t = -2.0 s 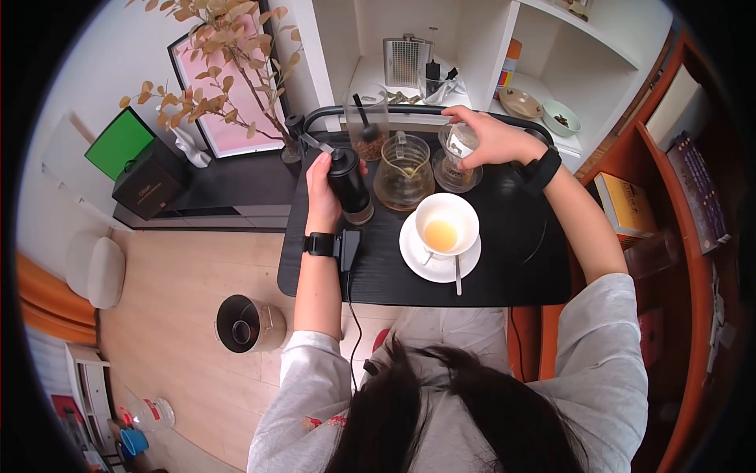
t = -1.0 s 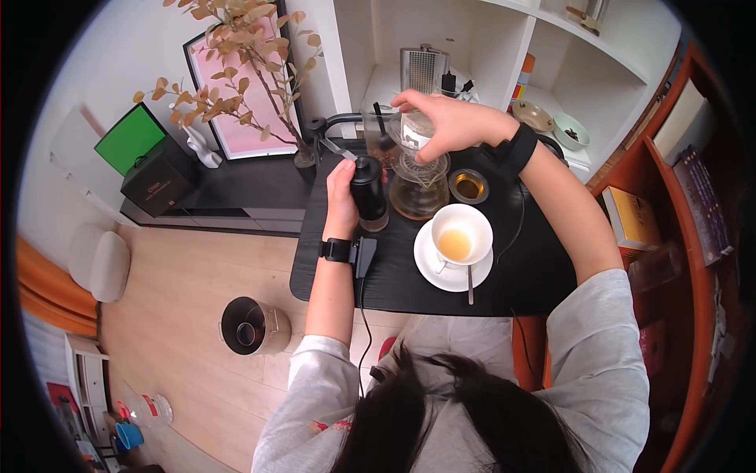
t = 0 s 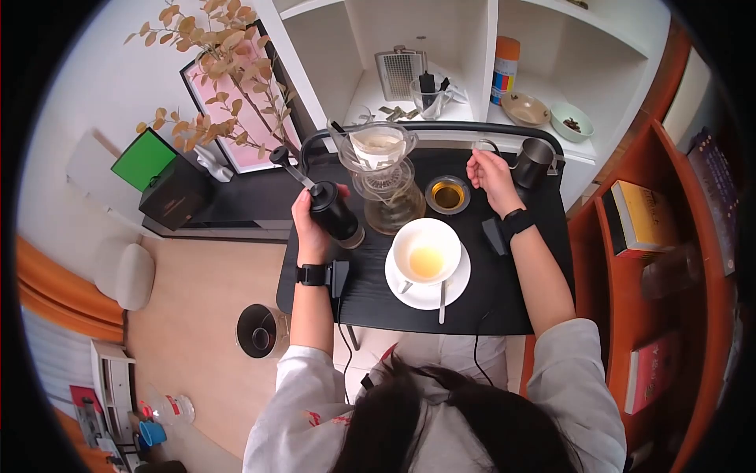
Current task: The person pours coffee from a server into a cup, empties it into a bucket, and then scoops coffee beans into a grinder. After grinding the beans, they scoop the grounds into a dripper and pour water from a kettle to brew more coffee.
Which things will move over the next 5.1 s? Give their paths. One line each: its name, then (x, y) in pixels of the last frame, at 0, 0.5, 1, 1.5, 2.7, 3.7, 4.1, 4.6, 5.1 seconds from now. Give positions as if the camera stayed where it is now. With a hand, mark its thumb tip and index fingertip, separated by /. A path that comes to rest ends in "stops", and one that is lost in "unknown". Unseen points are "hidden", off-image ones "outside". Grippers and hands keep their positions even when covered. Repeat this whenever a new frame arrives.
white coffee cup: (426, 252) (426, 252) (425, 253) (408, 257) (211, 339) (219, 353) (244, 323) (399, 251) (417, 252)
left hand: (300, 193)/(335, 185) (277, 192)/(314, 191) (405, 284)/(405, 289) (379, 285)/(392, 298) (209, 340)/(214, 346) (216, 362)/(223, 358) (230, 352)/(248, 353) (367, 277)/(386, 284) (391, 274)/(395, 292)
right hand: (476, 150)/(471, 164) (479, 155)/(476, 163) (479, 155)/(473, 161) (480, 152)/(475, 157) (488, 152)/(485, 157) (484, 156)/(479, 160) stops

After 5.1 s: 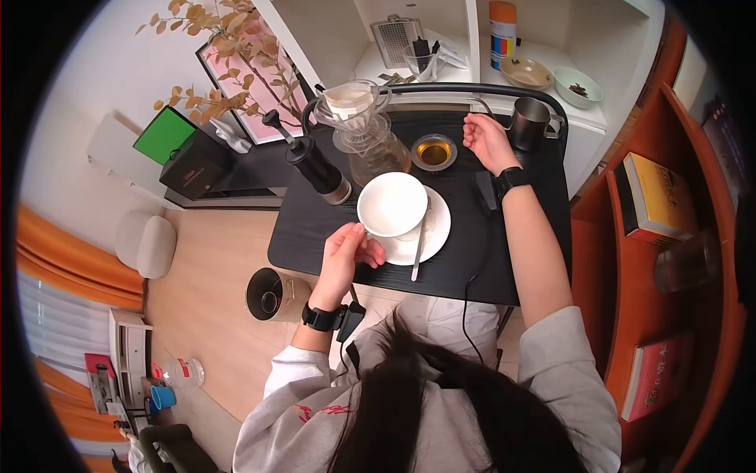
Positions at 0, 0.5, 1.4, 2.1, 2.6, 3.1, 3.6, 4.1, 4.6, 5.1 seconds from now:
clear coffee dripper with paper filter: (353, 112) (353, 112) (353, 112) (356, 108) (355, 108) (350, 105) (341, 103) (343, 100) (339, 97) (333, 101)
small clear drip dish: (433, 153) (433, 153) (433, 153) (433, 152) (433, 153) (435, 148) (439, 130) (424, 117) (399, 112) (379, 109)
left hand: (358, 224)/(363, 242) (367, 228)/(372, 233) (311, 178)/(300, 174) (365, 116)/(330, 70) (366, 115)/(332, 70) (356, 111)/(327, 70) (347, 106)/(320, 72) (342, 99)/(316, 71) (336, 96)/(311, 73) (331, 99)/(308, 74)

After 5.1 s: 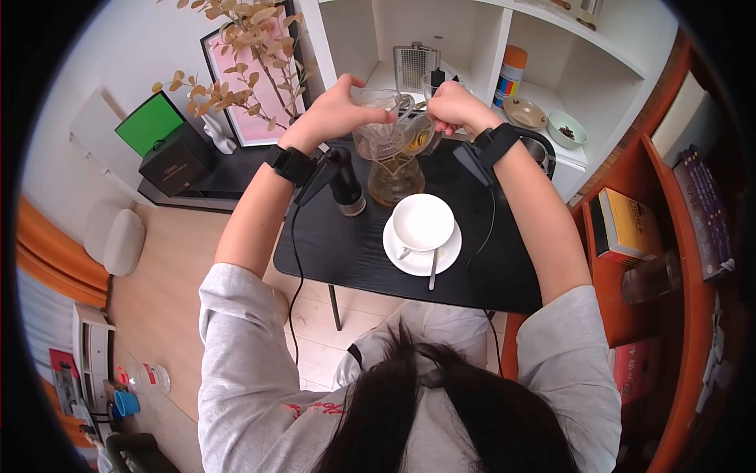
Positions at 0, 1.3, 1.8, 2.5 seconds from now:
clear coffee dripper with paper filter: (379, 119) (379, 122) (396, 128) (398, 141)
small clear drip dish: (417, 135) (410, 135) (459, 161) (451, 177)
left hand: (391, 120)/(356, 88) (394, 125)/(359, 89) (408, 137)/(379, 90) (402, 153)/(363, 116)
right hand: (433, 107)/(435, 118) (420, 109)/(428, 120) (478, 156)/(478, 163) (477, 175)/(475, 182)

